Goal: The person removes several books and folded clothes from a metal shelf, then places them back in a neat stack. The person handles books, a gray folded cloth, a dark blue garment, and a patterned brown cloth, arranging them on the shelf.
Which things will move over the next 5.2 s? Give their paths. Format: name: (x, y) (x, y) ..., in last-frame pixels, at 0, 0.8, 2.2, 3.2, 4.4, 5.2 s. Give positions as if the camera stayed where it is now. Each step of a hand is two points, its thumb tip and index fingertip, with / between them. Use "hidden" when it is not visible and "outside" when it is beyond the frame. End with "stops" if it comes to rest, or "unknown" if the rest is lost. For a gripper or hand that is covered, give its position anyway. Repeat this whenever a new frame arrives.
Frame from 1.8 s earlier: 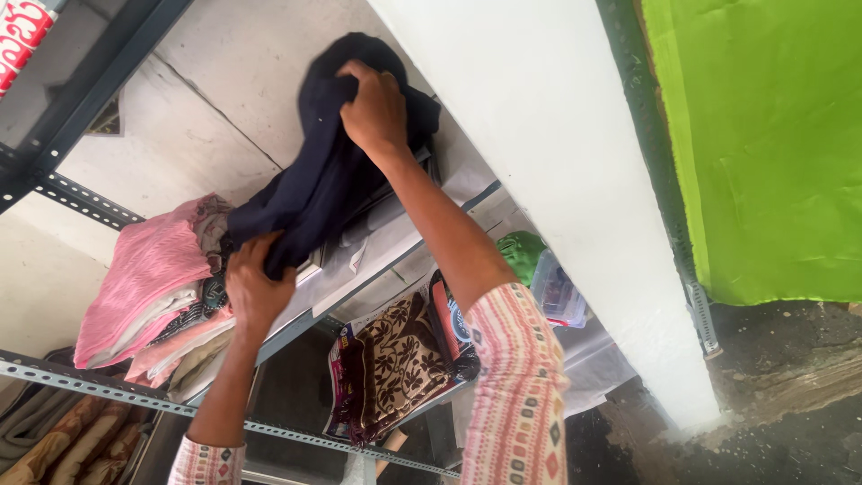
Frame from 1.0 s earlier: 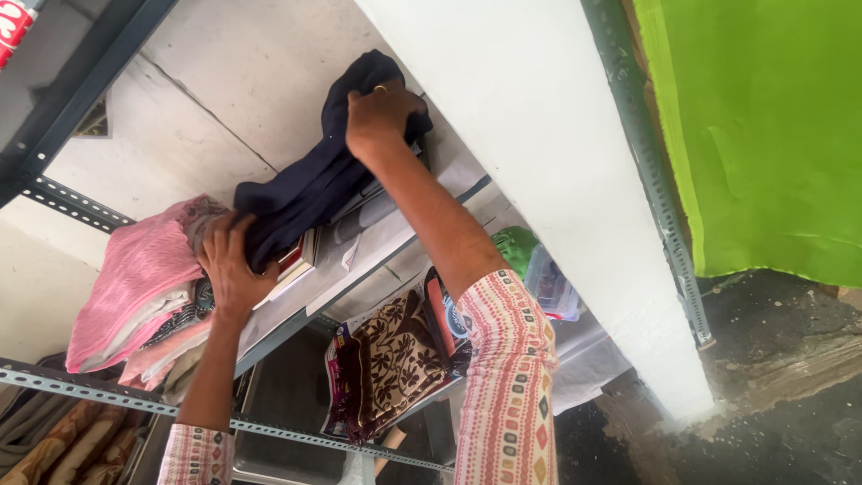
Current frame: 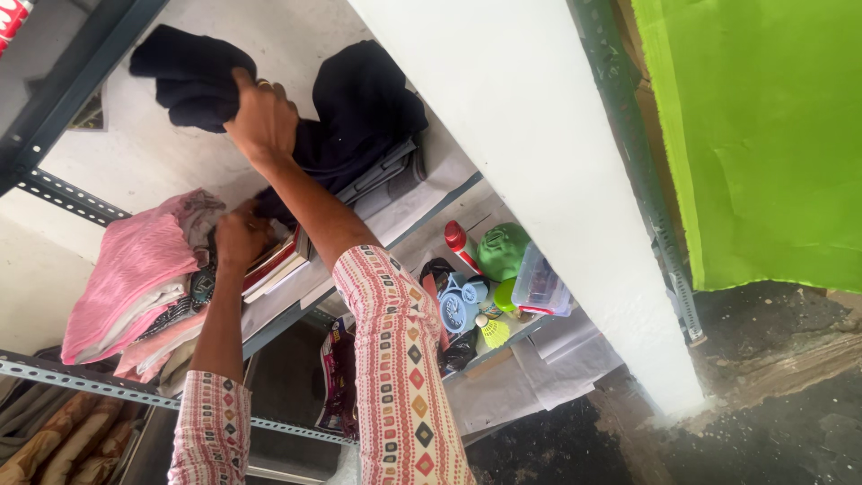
dark blue garment: (323, 141) (335, 148) (314, 176) (267, 197) (257, 179) (225, 169)
left hand: (262, 223)/(258, 197) (256, 249)/(247, 222) (221, 205)/(220, 202) (310, 240)/(307, 234) (308, 246)/(304, 242) (297, 257)/(289, 243)
right hand: (234, 112)/(237, 70) (246, 171)/(279, 172) (352, 123)/(376, 120) (193, 219)/(191, 202) (185, 135)/(200, 127) (219, 97)/(244, 93)

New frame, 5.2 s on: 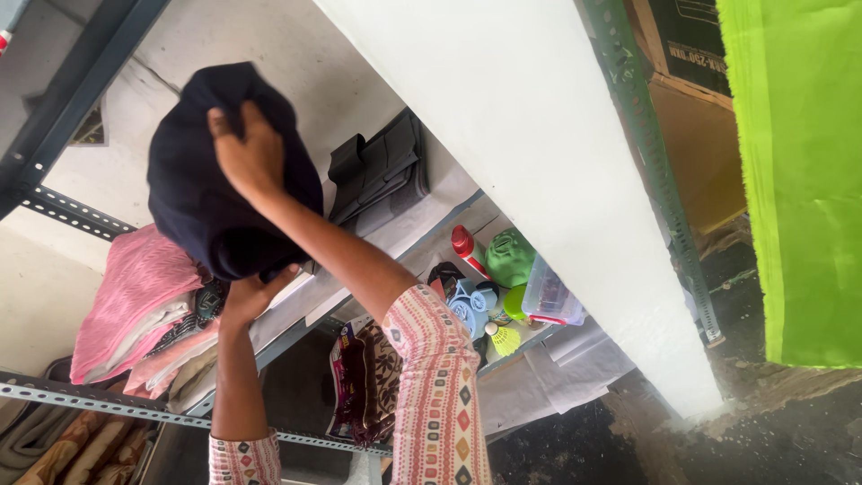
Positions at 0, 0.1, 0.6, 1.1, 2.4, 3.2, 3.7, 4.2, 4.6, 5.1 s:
dark blue garment: (222, 182) (235, 173) (315, 206) (314, 195) (333, 145) (249, 150) (159, 215) (251, 235) (265, 221) (248, 232)
left hand: (299, 269)/(290, 254) (310, 269)/(294, 249) (322, 263)/(283, 216) (320, 260)/(281, 210) (251, 211)/(237, 181) (219, 211)/(201, 201) (130, 233)/(77, 176) (251, 236)/(215, 199) (243, 247)/(212, 207) (264, 274)/(239, 235)
right hand: (213, 108)/(240, 103) (235, 97)/(270, 94) (305, 142)/(303, 127) (329, 149)/(341, 102) (300, 200)/(306, 187) (182, 158)/(199, 162) (163, 163)/(170, 140) (280, 202)/(288, 193) (222, 241)/(197, 202) (179, 159)/(190, 164)

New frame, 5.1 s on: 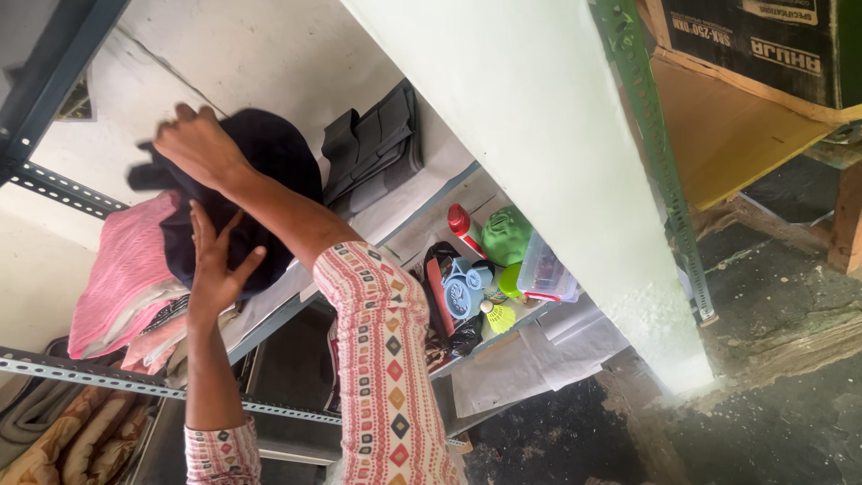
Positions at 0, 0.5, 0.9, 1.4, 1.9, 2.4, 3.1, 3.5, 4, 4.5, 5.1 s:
dark blue garment: (249, 209) (256, 181) (271, 187) (287, 192) (289, 207) (282, 204) (289, 201) (271, 180) (322, 75) (358, 76) (377, 109)
left hand: (265, 250)/(240, 211) (222, 219)/(231, 215) (226, 259)/(231, 277) (222, 223)/(235, 194) (236, 243)/(246, 212) (216, 264)/(216, 229) (252, 275)/(224, 228) (257, 266)/(185, 200) (280, 142)/(252, 118) (403, 101)/(361, 63) (409, 148)/(375, 105)
right hand: (180, 134)/(191, 140) (145, 182)/(164, 182) (227, 238)/(213, 219) (249, 270)/(229, 220) (297, 294)/(246, 245) (281, 274)/(245, 228) (261, 244)/(241, 223) (234, 228)/(226, 217) (284, 151)/(248, 113) (413, 116)/(402, 75) (412, 131)/(406, 106)

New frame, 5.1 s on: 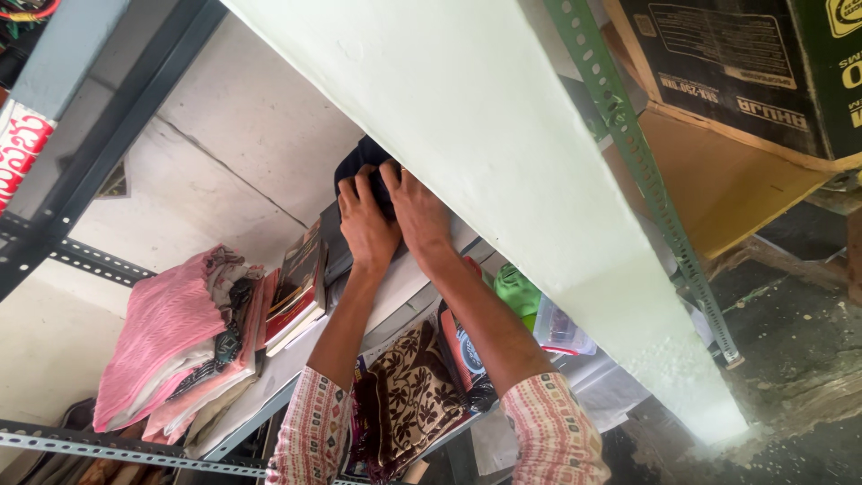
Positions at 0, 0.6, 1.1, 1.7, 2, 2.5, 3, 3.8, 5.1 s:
dark blue garment: (370, 168) (328, 162) (350, 180) (363, 189) (363, 205) (368, 206) (368, 207) (345, 203) (345, 203)
left hand: (403, 202)/(368, 165) (327, 222)/(283, 203) (292, 234)/(287, 207) (325, 202)/(321, 185) (322, 204)/(326, 190) (328, 204)/(328, 186) (327, 204)/(330, 183) (311, 325)/(292, 288) (309, 326)/(294, 297)
right hand: (405, 185)/(398, 164) (317, 206)/(312, 188) (343, 240)/(329, 204) (267, 186)/(287, 180) (305, 192)/(315, 180) (313, 195)/(322, 176) (309, 191)/(319, 170) (333, 287)/(321, 279) (340, 286)/(334, 272)

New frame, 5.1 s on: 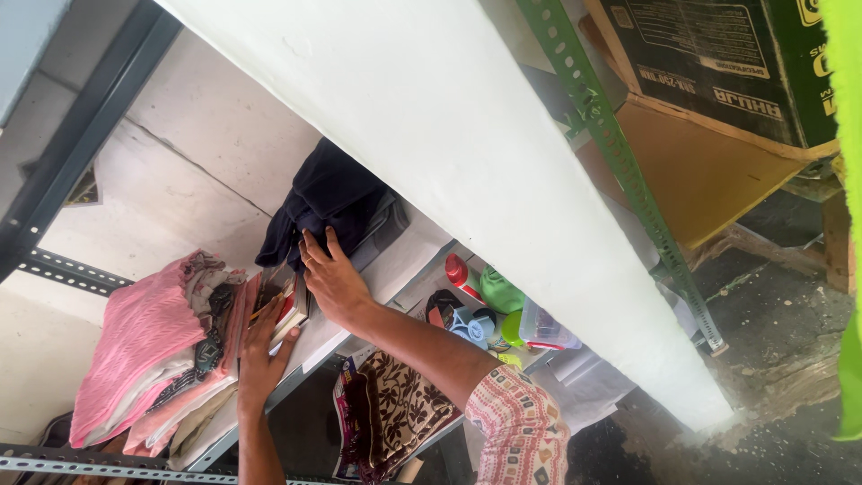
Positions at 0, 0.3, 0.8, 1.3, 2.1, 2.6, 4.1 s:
brown floral patterned cloth: (397, 408) (397, 408) (397, 408) (397, 408) (396, 382) (391, 376) (332, 426)
left hand: (297, 327)/(280, 298) (297, 327)/(279, 297) (254, 356)/(233, 333) (340, 406)/(340, 395) (442, 415)/(416, 384) (427, 406)/(391, 387) (255, 477)/(257, 453)
right hand: (327, 285)/(320, 270) (327, 287)/(316, 268) (285, 323)/(280, 301) (369, 416)/(370, 416) (429, 401)/(426, 388) (396, 397)/(402, 397) outside

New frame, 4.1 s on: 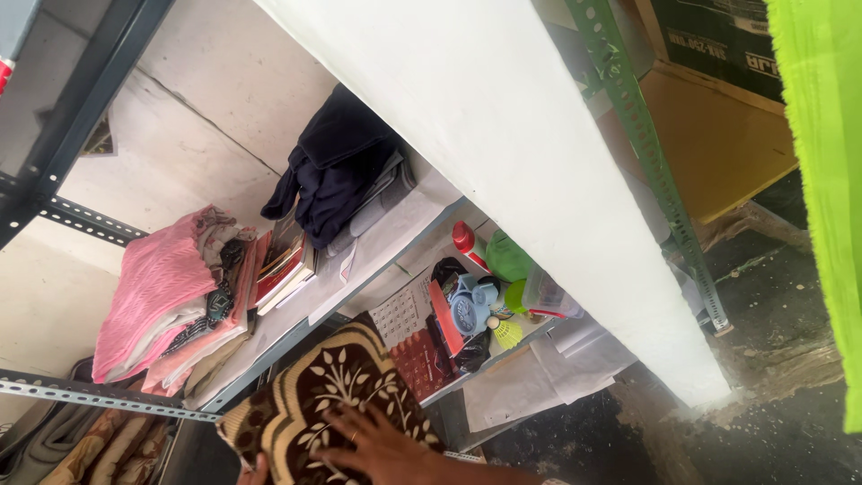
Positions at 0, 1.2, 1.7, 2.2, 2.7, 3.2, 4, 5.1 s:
brown floral patterned cloth: (337, 404) (185, 313) (232, 236) (261, 274) (266, 261) stops
left hand: (261, 438)/(264, 416) (106, 248)/(115, 238) (173, 182)/(156, 175) (253, 208)/(252, 195) (244, 262)/(241, 240) (224, 329)/(199, 302) (182, 315)/(173, 311) (186, 304)/(179, 296)
right hand: outside/(316, 452) (244, 153)/(245, 117) (337, 96)/(343, 89) (303, 122)/(306, 136) (287, 275)/(294, 273) (230, 270)/(233, 266) (227, 291)/(240, 277) (174, 266)/(178, 261)

